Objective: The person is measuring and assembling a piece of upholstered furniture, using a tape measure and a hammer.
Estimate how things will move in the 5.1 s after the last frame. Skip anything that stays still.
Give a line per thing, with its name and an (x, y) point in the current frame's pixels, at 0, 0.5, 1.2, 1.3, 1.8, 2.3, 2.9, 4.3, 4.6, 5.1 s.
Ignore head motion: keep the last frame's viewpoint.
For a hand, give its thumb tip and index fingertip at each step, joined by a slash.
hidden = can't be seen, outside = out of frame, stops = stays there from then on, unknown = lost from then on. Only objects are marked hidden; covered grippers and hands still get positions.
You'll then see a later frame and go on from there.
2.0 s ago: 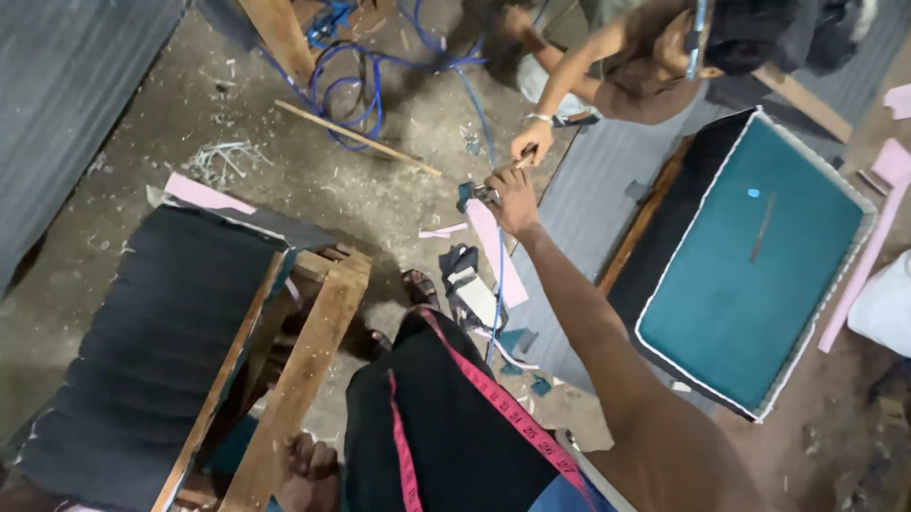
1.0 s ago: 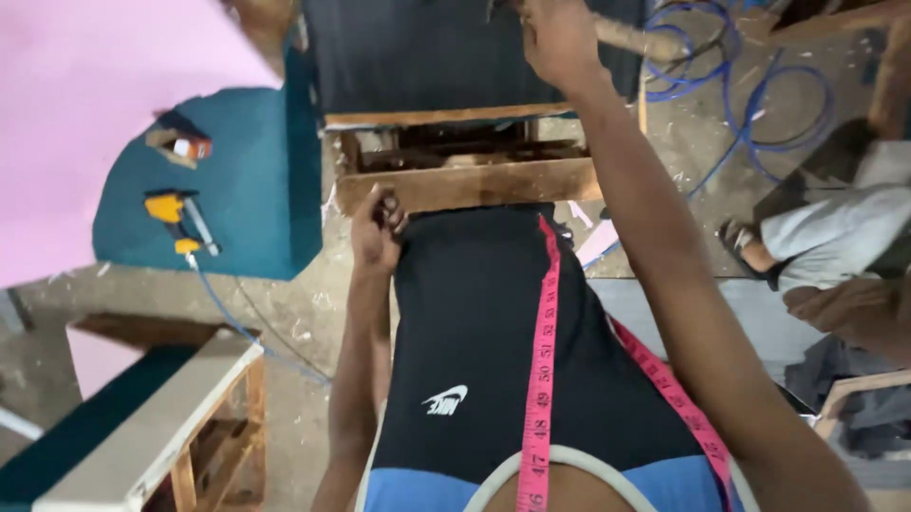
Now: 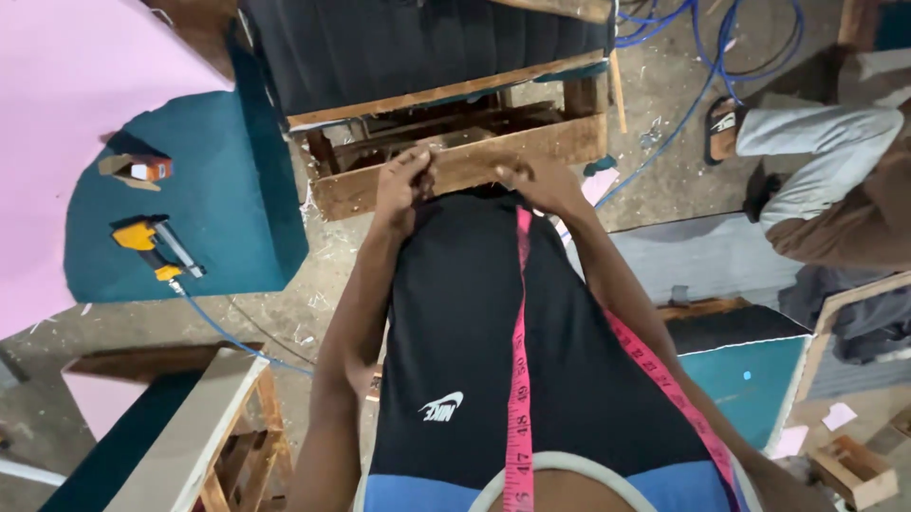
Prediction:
pink tape measure: (521, 356) (478, 330) (532, 309) (555, 308) (698, 365) (641, 309) (682, 300) (681, 286) (684, 289) (681, 303)
left hand: (424, 155)/(434, 157) (437, 195)/(440, 199) (530, 148)/(529, 158) (551, 137)/(547, 144) (585, 158)/(578, 159) (524, 182)/(524, 192) (610, 120)/(611, 126) (581, 69)/(576, 89) stops
right hand: (492, 176)/(502, 177) (468, 211)/(463, 231) (533, 200)/(531, 193) (555, 196)/(559, 185) (623, 193)/(625, 181) (630, 233)/(629, 220) (618, 201)/(618, 179) (584, 177)/(588, 168) (583, 176)/(587, 166) (576, 190)/(573, 189)

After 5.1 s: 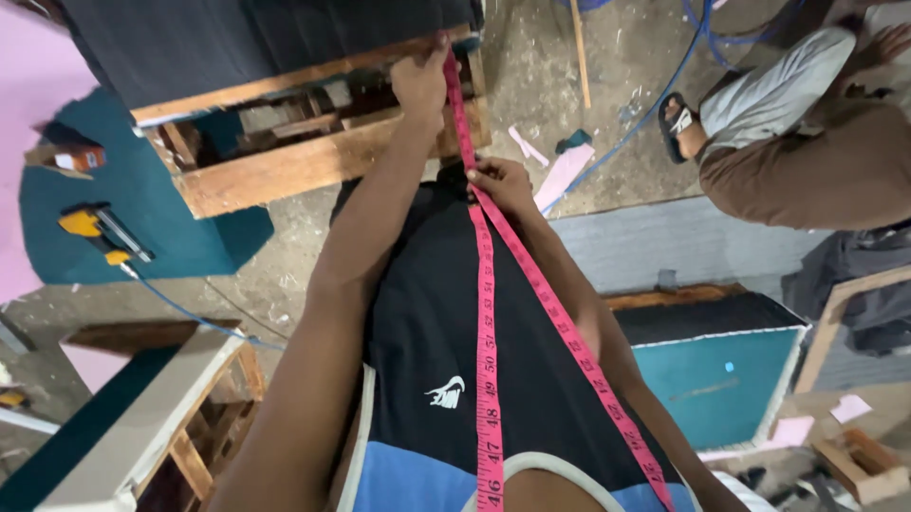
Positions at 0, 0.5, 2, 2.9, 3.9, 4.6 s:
pink tape measure: (549, 302) (542, 308) (540, 311) (506, 308) (502, 317) (488, 324)
left hand: (445, 38)/(450, 55) (446, 40)/(449, 54) (444, 42)/(446, 57) (371, 65)/(380, 72) (369, 60)/(379, 72) (372, 68)/(376, 82)
right hand: (470, 173)/(470, 172) (470, 167)/(467, 168) (469, 168)/(466, 169) (413, 181)/(416, 180) stops

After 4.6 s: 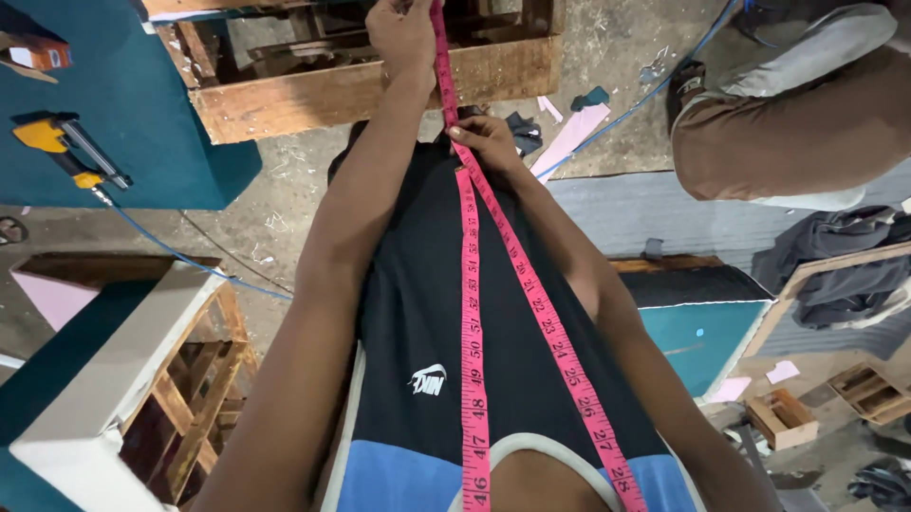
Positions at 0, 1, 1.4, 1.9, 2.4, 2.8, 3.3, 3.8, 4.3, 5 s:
pink tape measure: (532, 287) (526, 265) (470, 272) (419, 283) (399, 289) (396, 295) (391, 292) (386, 290) (415, 270) (429, 272)
left hand: outside/(428, 2) (304, 6)/(313, 8) (242, 5)/(257, 17) (233, 0)/(249, 20) (235, 3)/(251, 21) (243, 10)/(254, 24) (242, 7)/(258, 27) (261, 6)/(274, 20) (270, 4)/(278, 25) outside/(287, 16)
right hand: (454, 130)/(448, 130) (394, 140)/(397, 141) (324, 153)/(330, 154) (315, 156)/(324, 161) (302, 155)/(310, 158) (303, 157)/(311, 161) (298, 152)/(312, 161) (290, 13)/outside outside outside

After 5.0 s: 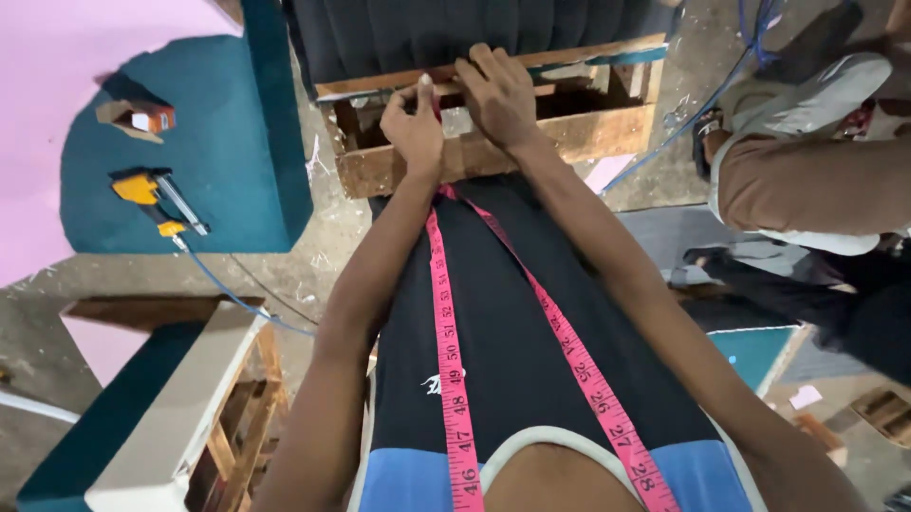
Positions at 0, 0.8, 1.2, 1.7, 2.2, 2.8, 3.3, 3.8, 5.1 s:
pink tape measure: (549, 310) (549, 316) (555, 312) (559, 312) (563, 311) (547, 334) (532, 347) (528, 345) (537, 358)
left hand: (427, 76)/(428, 91) (440, 75)/(439, 91) (442, 77)/(444, 91) (441, 75)/(442, 89) (440, 74)/(446, 89) (443, 77)/(449, 91) (440, 87)/(441, 94) (440, 83)/(440, 99) (437, 91)/(433, 112)
right hand: (461, 80)/(460, 60) (458, 85)/(459, 63) (460, 77)/(461, 55) (457, 81)/(460, 60) (462, 136)/(458, 131) (451, 163)/(445, 157) (455, 197)/(453, 205) (456, 196)/(453, 204) (462, 195)/(460, 204)

